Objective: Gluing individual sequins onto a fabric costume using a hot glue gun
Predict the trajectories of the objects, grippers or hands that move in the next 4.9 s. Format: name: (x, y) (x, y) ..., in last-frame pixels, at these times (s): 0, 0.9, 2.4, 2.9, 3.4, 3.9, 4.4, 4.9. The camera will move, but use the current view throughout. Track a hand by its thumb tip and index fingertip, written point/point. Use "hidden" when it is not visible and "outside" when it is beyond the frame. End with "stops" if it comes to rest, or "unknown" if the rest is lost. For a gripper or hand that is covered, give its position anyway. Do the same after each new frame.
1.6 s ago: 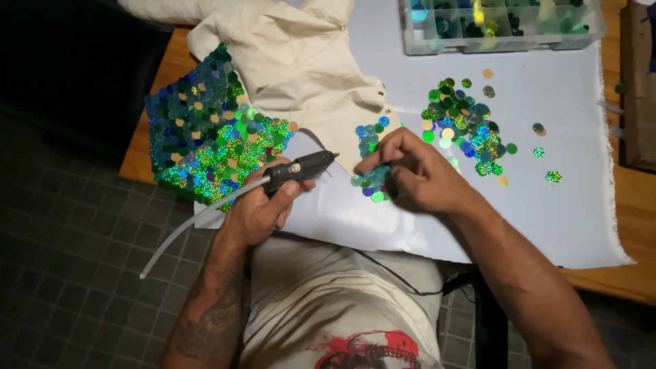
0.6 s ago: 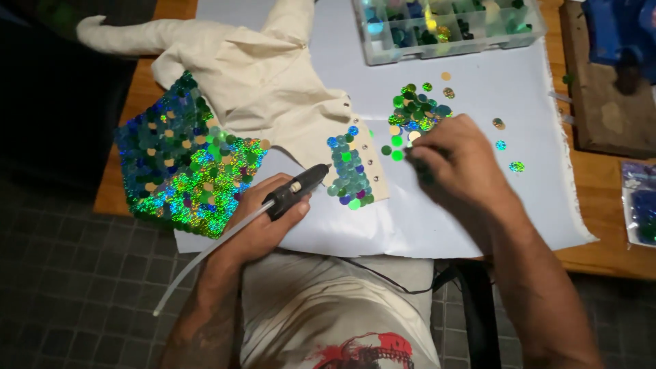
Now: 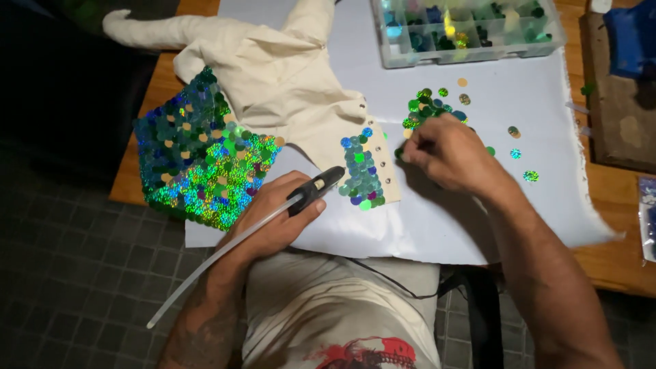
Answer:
black hot glue gun: (316, 189) (322, 188) (298, 183) (297, 181) (299, 176) (303, 158) stops
round green sequin: (400, 153) (368, 127) (344, 171) (343, 170) (343, 176) stops
left hand: (323, 203)/(315, 204) (323, 201)/(306, 210) (307, 200)/(309, 199) (305, 198)/(310, 197) (310, 187)/(319, 188) (320, 163)/(316, 205) (318, 173)/(308, 206) (315, 174)/(302, 211)
right hand: (407, 161)/(411, 157) (372, 124)/(378, 124) (347, 168)/(349, 169) (348, 167)/(347, 167) (392, 133)/(388, 132) (345, 155)/(350, 157) (345, 159)/(351, 161) (349, 152)/(349, 155)

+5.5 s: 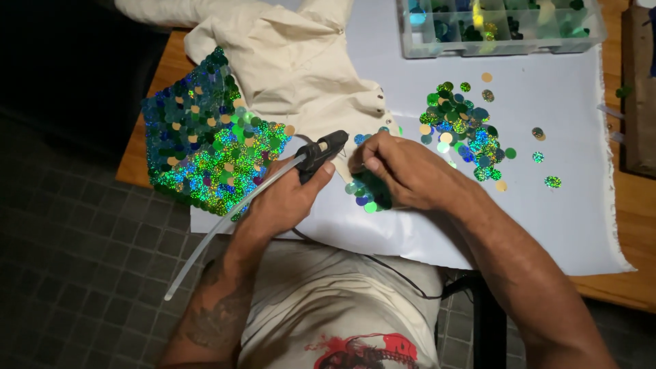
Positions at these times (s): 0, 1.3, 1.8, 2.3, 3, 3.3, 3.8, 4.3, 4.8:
black hot glue gun: (321, 154) (310, 155) (307, 159) (301, 161) (303, 161) (304, 162) (310, 181) (319, 192) (322, 189)
round gold sequin: hidden hidden hidden hidden hidden hidden (424, 131) (380, 150) (377, 157)
left hand: (331, 161)/(317, 179) (319, 168)/(330, 169) (315, 174)/(330, 175) (311, 178)/(326, 175) (312, 179)/(326, 174) (312, 177)/(327, 174) (320, 193)/(317, 194) (325, 203)/(309, 211) (327, 201)/(313, 207)
right hand: (359, 160)/(361, 157) (379, 141)/(376, 145) (503, 80)/(503, 87) (456, 123)/(469, 122) (442, 128)/(444, 123) (421, 130)/(418, 128) (424, 127)/(428, 123) (382, 148)/(383, 147) (379, 156)/(382, 157)

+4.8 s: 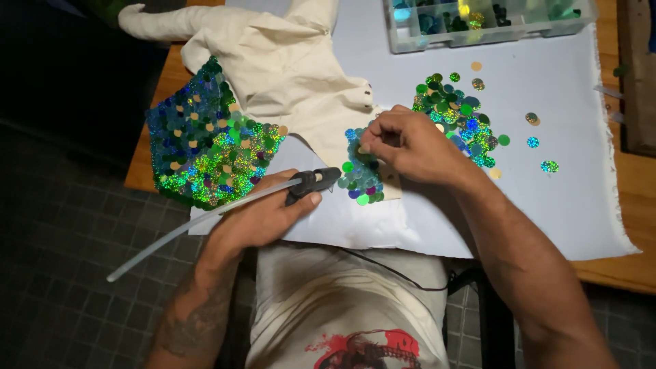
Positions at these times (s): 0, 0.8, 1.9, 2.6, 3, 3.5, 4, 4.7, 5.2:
black hot glue gun: (313, 183) (297, 181) (286, 174) stops
round gold sequin: (364, 150) (351, 165) (335, 171) (336, 175) stops
left hand: (317, 194)/(305, 202) (302, 191)/(294, 199) (289, 188)/(294, 198) (285, 188)/(292, 207) (288, 190)/(298, 204) (287, 190)/(299, 198) (296, 182)/(304, 188) (290, 186)/(307, 189) (289, 186)/(305, 191)
right hand: (366, 148)/(369, 149) (352, 161)/(354, 162) (334, 167)/(337, 162) (338, 176)/(337, 177) (347, 174)/(341, 175) (355, 170)/(336, 175) (354, 179)/(338, 179) (423, 96)/(412, 99) (452, 69)/(475, 99)

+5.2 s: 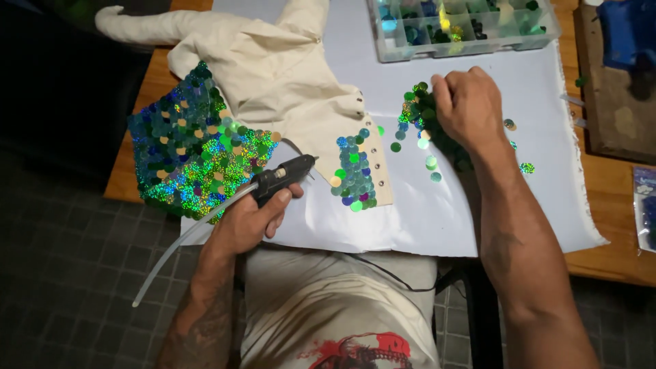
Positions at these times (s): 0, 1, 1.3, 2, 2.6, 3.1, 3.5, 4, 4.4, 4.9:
black hot glue gun: (283, 178) (284, 182) (290, 190) (299, 195) (301, 195) (304, 195) (293, 195) (278, 171) stops
round green sequin: (396, 148) (399, 152) (393, 163) (376, 196) (360, 114) (356, 119) (340, 151) (327, 184) stops
left hand: (285, 191)/(300, 196) (286, 197)/(298, 200) (291, 205)/(301, 203) (303, 209)/(287, 218) (306, 209)/(289, 218) (308, 207)/(291, 220) (296, 209)/(286, 215) (284, 187)/(295, 186) stops
right hand: (437, 78)/(458, 105) (400, 176)/(397, 168) (395, 242)/(393, 216) (393, 212)/(383, 187) (366, 114)/(362, 105) (359, 119)/(356, 110) (345, 152)/(339, 149) (326, 181)/(327, 180) (324, 183)/(325, 180) (328, 174)/(332, 165)

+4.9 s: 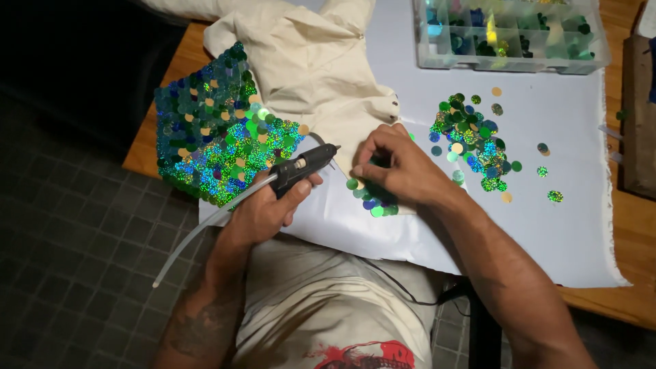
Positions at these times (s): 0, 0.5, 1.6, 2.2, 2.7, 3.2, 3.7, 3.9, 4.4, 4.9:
right hand: (355, 175)/(360, 166) (353, 185)/(359, 179) (388, 137)/(387, 147) (371, 184)/(358, 189) (425, 109)/(427, 110) (499, 117)/(482, 115) (434, 155)/(435, 140) (433, 154)/(435, 142) (438, 145)/(437, 134) (451, 138)/(449, 128)

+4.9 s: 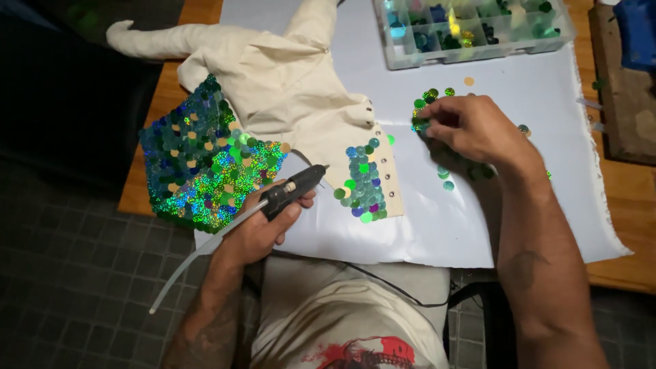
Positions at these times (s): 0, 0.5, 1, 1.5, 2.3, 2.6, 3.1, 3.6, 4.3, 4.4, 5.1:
black hot glue gun: (293, 191) (305, 193) (318, 185) (323, 181) (324, 183) (324, 183) (317, 184) (294, 175) (294, 177) (293, 176) (298, 179)
round teal sequin: (422, 125) (432, 129) (409, 136) (402, 143) (396, 147) (394, 148) (370, 165) (346, 181) stops
left hand: (299, 205)/(310, 199) (311, 207)/(321, 201) (320, 199)/(309, 209) (323, 195)/(311, 205) (324, 198)/(307, 211) (325, 198)/(306, 211) (323, 196)/(310, 210) (301, 191)/(315, 189) (300, 192)/(313, 189) (297, 192)/(313, 189) (308, 192)/(316, 188)
right hand: (429, 135)/(426, 125) (432, 123)/(436, 124) (411, 135)/(408, 129) (402, 146)/(399, 142) (396, 148)/(393, 144) (394, 150)/(391, 146) (373, 167)/(370, 164) (350, 175)/(349, 172) (343, 179)/(348, 174) (344, 176)/(348, 173) (425, 127)/(436, 123)

